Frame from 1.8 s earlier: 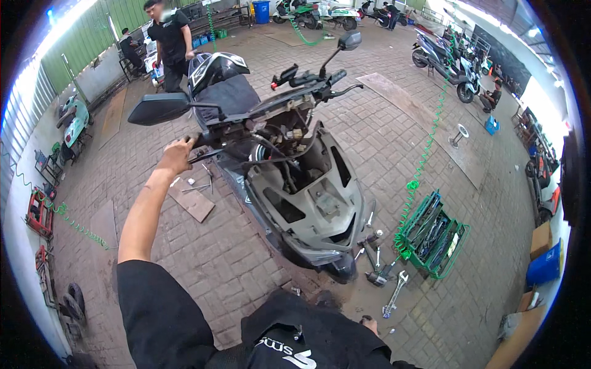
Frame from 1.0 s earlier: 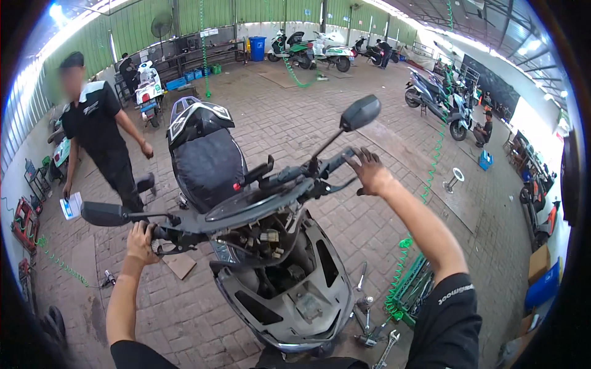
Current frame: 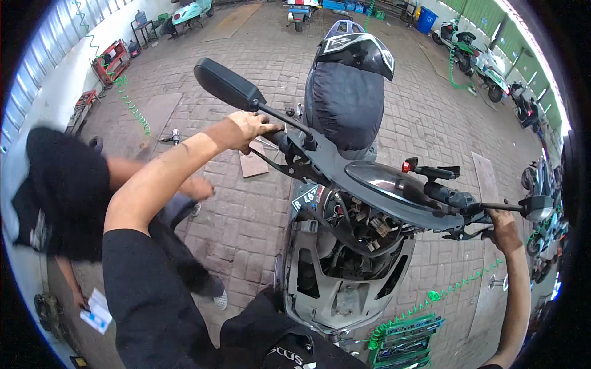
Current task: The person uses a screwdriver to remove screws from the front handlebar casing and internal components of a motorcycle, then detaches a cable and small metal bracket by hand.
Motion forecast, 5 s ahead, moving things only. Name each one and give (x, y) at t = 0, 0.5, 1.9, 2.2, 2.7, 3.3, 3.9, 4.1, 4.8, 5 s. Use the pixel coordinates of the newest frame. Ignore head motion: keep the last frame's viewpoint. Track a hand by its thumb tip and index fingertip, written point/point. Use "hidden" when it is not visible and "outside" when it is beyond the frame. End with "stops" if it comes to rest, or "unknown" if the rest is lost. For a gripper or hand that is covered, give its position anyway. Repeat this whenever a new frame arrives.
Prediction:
scooter handlebar with dark casing: (383, 189) (375, 192) (370, 192) (371, 188) (393, 192) (403, 188) (402, 191) (403, 191) (400, 193) (397, 191)
left hand: (243, 154)/(281, 126) (239, 168)/(272, 125) (238, 166)/(266, 119) (238, 167)/(266, 121) (244, 163)/(285, 123) (249, 164)/(290, 123) (248, 161)/(283, 132) (246, 165)/(279, 135) (244, 174)/(278, 137) (240, 178)/(280, 135)

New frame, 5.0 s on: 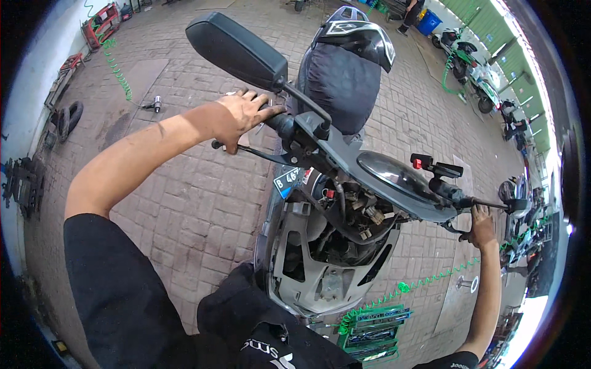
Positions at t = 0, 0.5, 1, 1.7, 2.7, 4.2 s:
green and black screwdriver: hidden hidden hidden (323, 324) (301, 296) (315, 340)
scooter handlebar with dark casing: (385, 180) (388, 179) (379, 176) (374, 141) stops
left hand: (232, 150)/(280, 109) (235, 143)/(278, 109) (234, 143)/(276, 108) (226, 216)/(216, 186) (207, 274)/(202, 268) (188, 278)/(182, 273)
right hand: (463, 240)/(473, 200) (464, 228)/(471, 199) (355, 323)/(366, 317) (301, 359)/(306, 358) (290, 295)/(296, 300) (320, 338)/(330, 341)

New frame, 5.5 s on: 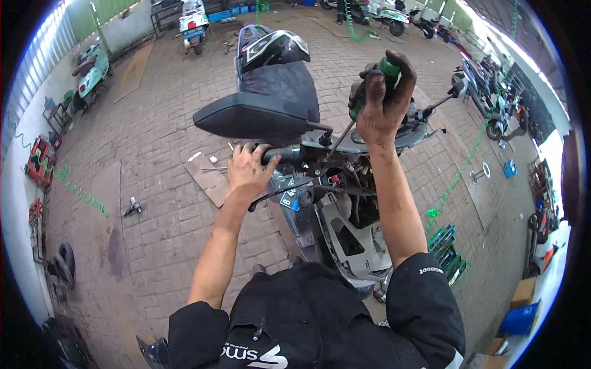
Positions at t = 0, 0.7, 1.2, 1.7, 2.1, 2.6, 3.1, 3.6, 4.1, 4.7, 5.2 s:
green and black screwdriver: (362, 109) (371, 110) (363, 123) (367, 111) (369, 117) (371, 104) (358, 113) (335, 113) (326, 109) (398, 143) (420, 184)
scooter handlebar with dark casing: (360, 141) (365, 144) (362, 149) (367, 143) (365, 147) (368, 144) (365, 144) (379, 141) (409, 125) (409, 125) (388, 134)
left hand: (278, 159)/(267, 148) (280, 161)/(268, 149) (281, 163)/(270, 153) (280, 165)/(272, 152) (277, 169)/(269, 158) (279, 169)/(268, 156) (279, 175)/(266, 155) (274, 181)/(260, 157) (184, 153)/(208, 121) (255, 118)/(254, 105) (352, 158)/(355, 125)
right hand: (376, 74)/(389, 54) (383, 72)/(397, 56) (341, 71)/(363, 67) (343, 66)/(354, 62) (336, 68)/(349, 79) (361, 75)/(350, 65) (395, 64)/(356, 44) (377, 66)/(356, 49) (381, 81)/(363, 51) (451, 117)/(447, 81) (477, 171)/(475, 135)

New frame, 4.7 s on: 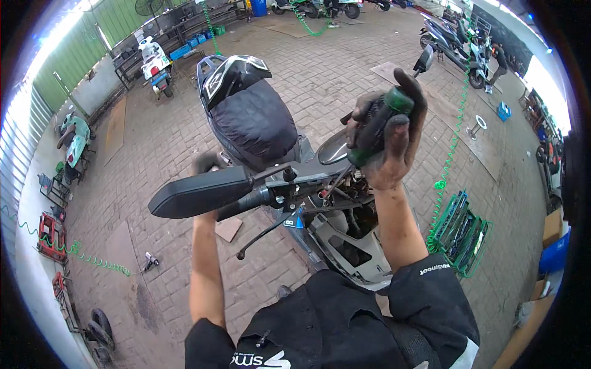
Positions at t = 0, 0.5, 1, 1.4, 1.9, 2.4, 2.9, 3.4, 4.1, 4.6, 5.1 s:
green and black screwdriver: (366, 149) (406, 184) (380, 155) (372, 136) (376, 179) (391, 231) (389, 234) (306, 238) (282, 239) stops
black side mirror with stalk: (203, 193) (203, 193) (203, 193) (203, 193) (203, 193) (207, 203) (227, 231) (232, 238) (350, 96) (248, 119) (321, 92)
scooter handlebar with dark casing: (338, 157) (351, 147) (354, 147) (355, 149) (356, 151) (350, 154) (350, 154) (345, 147) (345, 143) (342, 146) (341, 147)
left hand: (215, 171)/(212, 157) (322, 181)/(321, 140) (331, 183)/(350, 135) (327, 181)/(352, 139) (332, 169)/(343, 137) (128, 141)/(153, 98) (123, 139)/(152, 97) (135, 134)/(164, 101) (296, 124)/(289, 112) (253, 147)/(262, 136) (294, 120)/(295, 127)
right hand: (404, 125)/(393, 70) (454, 179)/(446, 124) (422, 161)/(427, 103) (389, 163)/(410, 108) (378, 193)/(403, 139) (388, 208)/(397, 195) (386, 213)/(394, 199) (294, 252)/(297, 225) (274, 252)/(275, 227) stops

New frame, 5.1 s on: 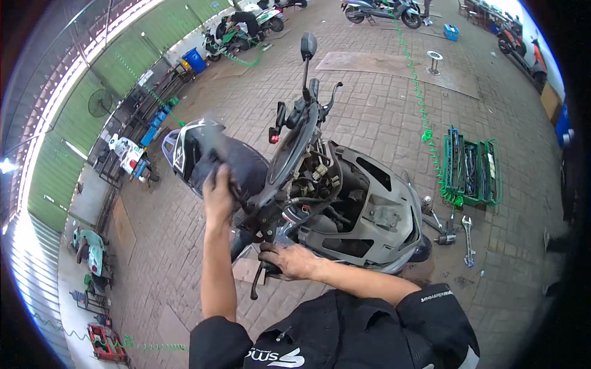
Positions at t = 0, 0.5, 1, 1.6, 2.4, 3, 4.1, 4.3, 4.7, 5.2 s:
green and black screwdriver: (271, 264) (277, 265) (282, 263) (284, 263) (285, 265) (289, 263) (296, 258) (302, 253) (297, 259) (288, 264)
black side mirror with stalk: (212, 143) (214, 134) (237, 132) (189, 153) (303, 222) (298, 159) (295, 230) (234, 130) (227, 133) (158, 199)
left hand: (225, 167)/(230, 171) (238, 164)/(242, 167) (248, 161)/(252, 165) (226, 167)/(233, 169) (272, 199)/(269, 186) (279, 179)/(273, 161) (272, 195)/(271, 182) (265, 155)/(274, 156) (256, 143)/(269, 143) (222, 199)/(218, 181)
right hand: (274, 274)/(263, 256) (278, 270)/(267, 255) (285, 269)/(272, 253) (286, 270)/(274, 253) (279, 266)/(273, 255) (287, 267)/(276, 253) (293, 262)/(286, 249) (299, 259)/(289, 246) (295, 263)/(284, 250) (286, 267)/(276, 256)

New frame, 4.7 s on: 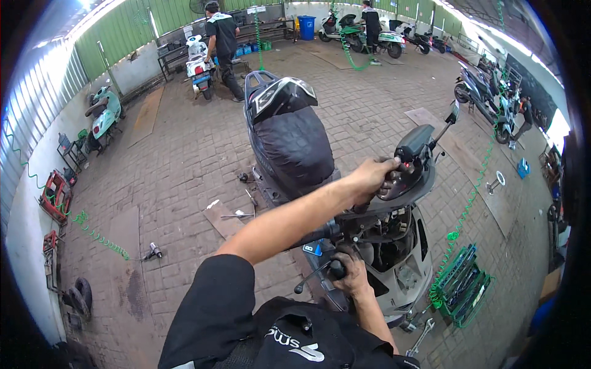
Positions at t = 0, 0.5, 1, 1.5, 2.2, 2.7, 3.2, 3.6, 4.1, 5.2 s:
green and black screwdriver: (337, 269) (331, 270) (333, 270) (324, 276) (331, 270) (343, 276) (345, 301) (348, 322) (333, 282) (423, 185)
black side mirror with stalk: (414, 144) (301, 141) (300, 156) (385, 276) (422, 148) (257, 145) (320, 230) (329, 226) hidden hidden
scooter handlebar with dark casing: (397, 189) (397, 191) (396, 191) (397, 188) (396, 190) (389, 191) (370, 172) (370, 172) (392, 186) (394, 187)
left hand: (399, 160)/(403, 167) (354, 186)/(354, 165) (332, 187)/(328, 164) (378, 259)/(394, 221) (412, 156)/(399, 159) (266, 159)/(254, 162) (316, 236)/(309, 238) (325, 230)/(319, 231) (352, 229)/(363, 194) (356, 210)/(359, 198)
right hand: (330, 272)/(334, 255) (325, 272)/(328, 257) (326, 272)/(330, 257) (323, 272)/(327, 258) (325, 274)/(328, 257) (333, 278)/(337, 261) (345, 302)/(365, 300) (340, 314)/(352, 312) (326, 282)/(338, 268) (446, 178)/(468, 150)

